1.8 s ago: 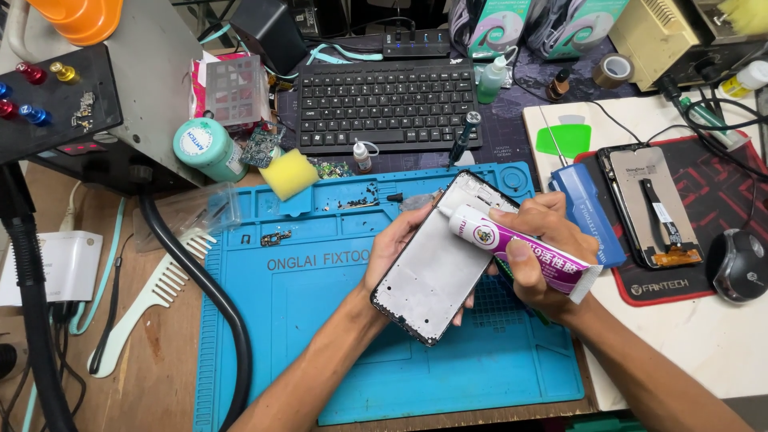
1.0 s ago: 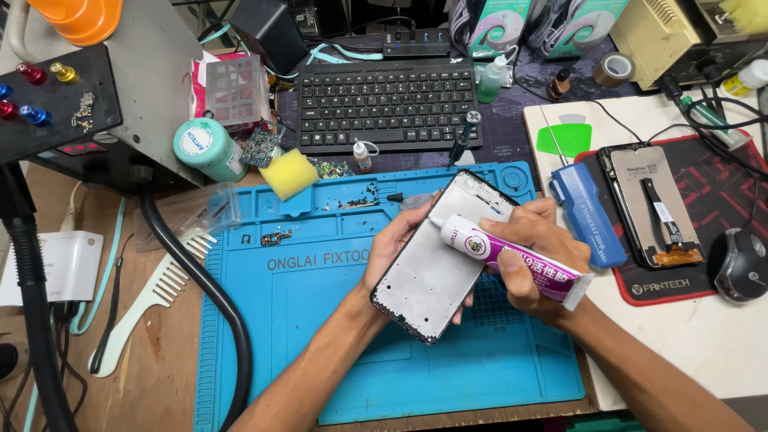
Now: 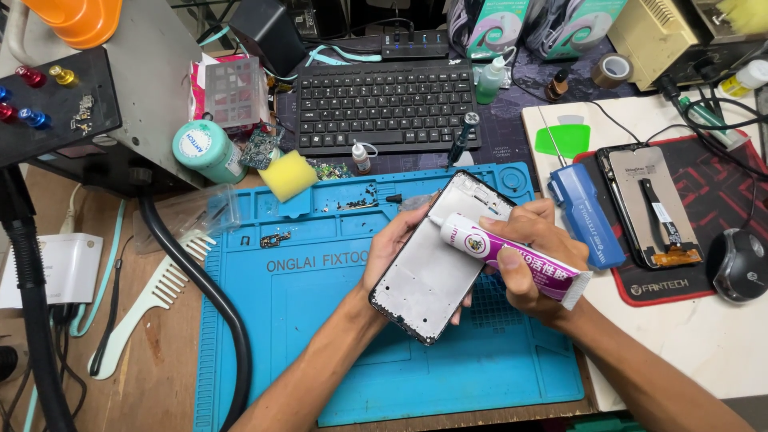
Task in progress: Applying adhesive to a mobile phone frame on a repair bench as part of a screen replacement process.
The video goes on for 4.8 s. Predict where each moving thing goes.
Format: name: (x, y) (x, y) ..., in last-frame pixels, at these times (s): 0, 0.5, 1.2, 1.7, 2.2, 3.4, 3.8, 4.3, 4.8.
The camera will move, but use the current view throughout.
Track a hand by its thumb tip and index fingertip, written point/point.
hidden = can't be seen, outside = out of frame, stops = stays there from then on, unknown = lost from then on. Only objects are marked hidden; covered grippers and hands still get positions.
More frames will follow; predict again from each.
purple and white glue tube: (509, 256) (501, 264) (504, 262) (501, 263) (503, 264) (527, 257) (526, 259) (496, 283) (558, 187)
left hand: (432, 207)/(475, 233) (430, 209)/(474, 235) (432, 207)/(474, 236) (432, 208)/(473, 237) (432, 209)/(473, 238) (427, 201)/(477, 232) (427, 200)/(475, 230) (424, 202)/(476, 234) (426, 193)/(472, 203)
right hand: (506, 250)/(488, 228) (500, 256)/(482, 234) (502, 257)/(484, 234) (500, 260)/(483, 236) (502, 259)/(485, 237) (527, 256)/(510, 227) (522, 258)/(508, 231) (486, 288)/(474, 253) (583, 210)/(557, 155)

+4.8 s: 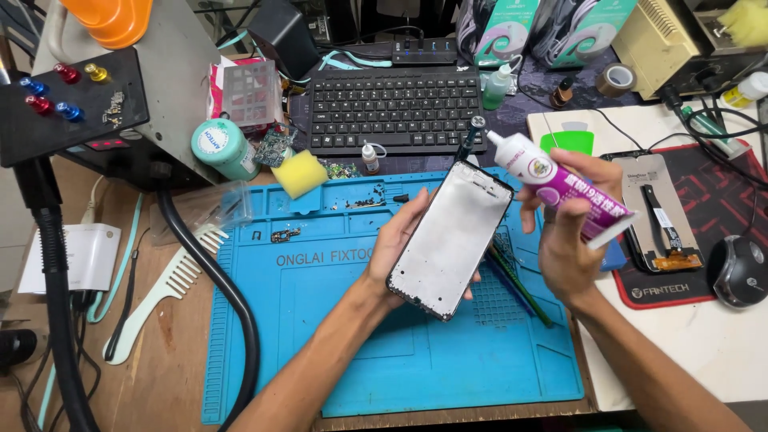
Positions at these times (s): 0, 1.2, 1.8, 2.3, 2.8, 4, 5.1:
phone frame with silver plate: (450, 241) (407, 286) (400, 290) stops
purple and white glue tube: (559, 187) (456, 201) (390, 202) (344, 185) (358, 199) (400, 221) (405, 224)
small black glue cap: (401, 198) (401, 198) (397, 196) (395, 195) (401, 152) hidden hidden
crumpled white tissue: hidden (449, 255) (449, 255) (449, 255) (449, 255) (460, 208) (470, 181)
left hand: (432, 192)/(477, 202) (389, 257)/(386, 245) (400, 191)/(410, 182) (362, 170)/(358, 187) (371, 188)/(360, 199) (411, 220)/(411, 198) (417, 223)/(414, 199)
right hand: (583, 208)/(559, 157) (458, 220)/(468, 172) (400, 210)/(407, 194) (404, 198)/(393, 191) (400, 162)/(396, 143) (467, 213)/(466, 202) (484, 177)/(481, 183)

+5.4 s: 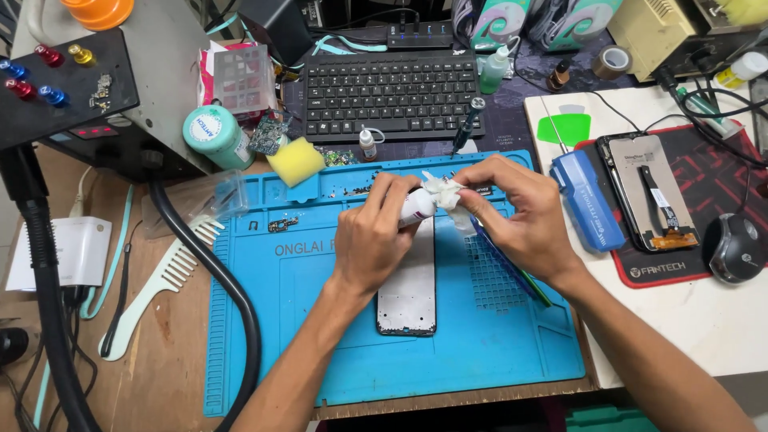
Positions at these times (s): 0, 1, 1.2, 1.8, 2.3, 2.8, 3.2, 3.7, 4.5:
purple and white glue tube: (413, 210) (379, 194) (381, 194) (395, 207) (400, 210) (414, 221) (419, 223) stops
small black glue cap: hidden hidden hidden (440, 202) (458, 211) (480, 201) (478, 204) stops
crumpled white tissue: (445, 194) (479, 152) stops
left hand: (420, 208)/(419, 184) (390, 189)/(388, 164) (391, 190)/(389, 165) (440, 215)/(430, 189) (447, 214)/(435, 199) (431, 215)/(413, 215) (430, 217)/(418, 216) stops
right hand: (458, 187)/(457, 184) (445, 219)/(443, 210) (463, 193)/(471, 191) (439, 213)/(434, 188) (455, 218)/(457, 202) (476, 205)/(477, 191) (474, 209)/(478, 193) (475, 210)/(479, 195) (470, 214)/(475, 200)

